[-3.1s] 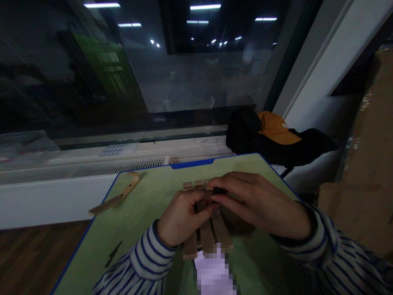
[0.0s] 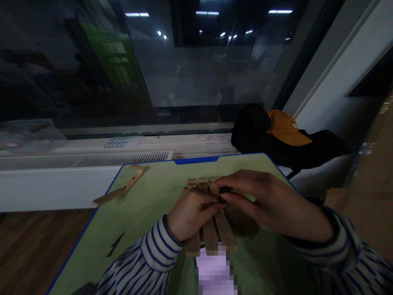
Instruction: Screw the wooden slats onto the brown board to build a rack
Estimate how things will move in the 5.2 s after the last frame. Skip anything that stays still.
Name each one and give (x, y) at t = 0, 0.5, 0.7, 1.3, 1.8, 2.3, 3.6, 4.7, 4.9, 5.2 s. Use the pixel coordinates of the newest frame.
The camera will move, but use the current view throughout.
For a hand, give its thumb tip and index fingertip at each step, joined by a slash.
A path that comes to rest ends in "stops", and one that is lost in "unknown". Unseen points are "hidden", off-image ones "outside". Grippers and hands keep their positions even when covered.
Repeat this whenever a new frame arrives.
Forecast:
left hand: (222, 205)/(228, 208) (222, 206)/(226, 209) (221, 206)/(226, 208) (221, 206)/(226, 211) (224, 202)/(221, 197) (221, 202)/(222, 200) (222, 203)/(224, 196) (221, 203)/(220, 199) (221, 204)/(222, 202) (221, 204)/(228, 201)

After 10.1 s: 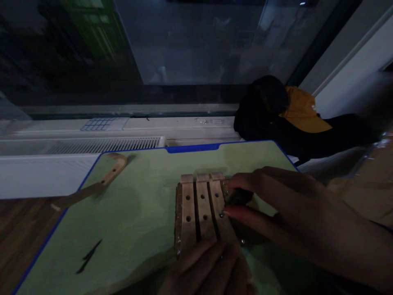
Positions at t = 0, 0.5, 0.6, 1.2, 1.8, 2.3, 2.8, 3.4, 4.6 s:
small black screwdriver: (237, 198) (233, 204) (234, 202) (237, 196) (237, 208) (239, 201) (241, 199) (242, 202) (238, 204)
right hand: (235, 213)/(224, 191) (243, 217)/(214, 188) (241, 215)/(218, 189) (233, 213)/(228, 184) (248, 213)/(219, 184) (245, 219)/(228, 196) (239, 218)/(222, 187) (240, 218)/(227, 196) (238, 218)/(216, 192)

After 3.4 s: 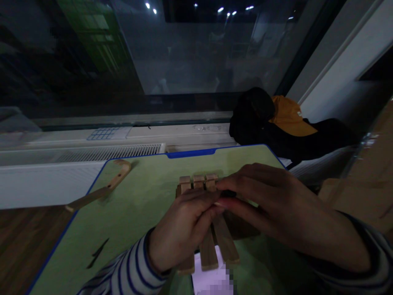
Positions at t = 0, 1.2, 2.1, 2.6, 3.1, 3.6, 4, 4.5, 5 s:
left hand: (221, 205)/(231, 206) (218, 207)/(225, 207) (216, 205)/(225, 212) (190, 187)/(193, 180) (192, 185)/(195, 177) (196, 184)/(201, 179) (209, 207)/(217, 203) (218, 207)/(220, 206) (220, 208)/(221, 206)
right hand: (225, 206)/(216, 190) (223, 206)/(206, 187) (225, 205)/(206, 187) (222, 204)/(208, 190) (223, 204)/(211, 192) (224, 204)/(213, 194) (223, 202)/(209, 188) (219, 204)/(207, 185) (225, 204)/(207, 189)

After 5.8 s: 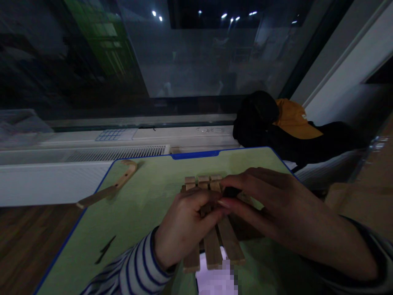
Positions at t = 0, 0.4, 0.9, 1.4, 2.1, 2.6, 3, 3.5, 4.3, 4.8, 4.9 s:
left hand: (223, 208)/(225, 205) (225, 209)/(225, 210) (224, 208)/(230, 213) (226, 209)/(226, 210) (225, 208)/(233, 209) (226, 209)/(230, 206) (226, 209)/(236, 204) (226, 208)/(237, 199) (227, 208)/(230, 201) (228, 209)/(227, 201) (227, 209)/(224, 202)
right hand: (230, 207)/(220, 188) (236, 206)/(215, 189) (234, 206)/(220, 191) (235, 211)/(217, 186) (238, 206)/(226, 192) (236, 207)/(219, 186) (237, 208)/(222, 198) (233, 203)/(221, 191) (231, 210)/(211, 199) (236, 205)/(216, 194) (234, 205)/(214, 197)

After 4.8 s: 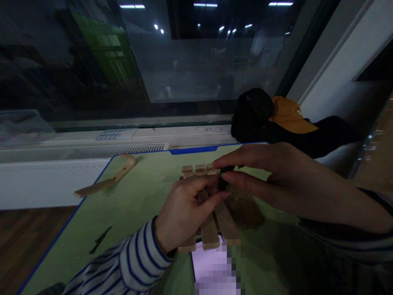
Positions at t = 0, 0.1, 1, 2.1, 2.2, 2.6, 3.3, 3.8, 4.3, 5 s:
left hand: (225, 192)/(224, 186) (224, 192)/(220, 186) (221, 191)/(228, 188) (221, 191)/(224, 189) (222, 191)/(224, 192) (226, 189)/(225, 194) (224, 191)/(230, 194) (220, 188)/(235, 193) (224, 190)/(223, 192) (225, 191)/(230, 192)
right hand: (229, 178)/(210, 169) (228, 177)/(209, 171) (224, 180)/(216, 167) (228, 178)/(216, 171) (229, 178)/(217, 172) (229, 180)/(215, 172) (235, 171)/(223, 181) (232, 170)/(218, 173) (225, 170)/(212, 167) (231, 173)/(210, 174)

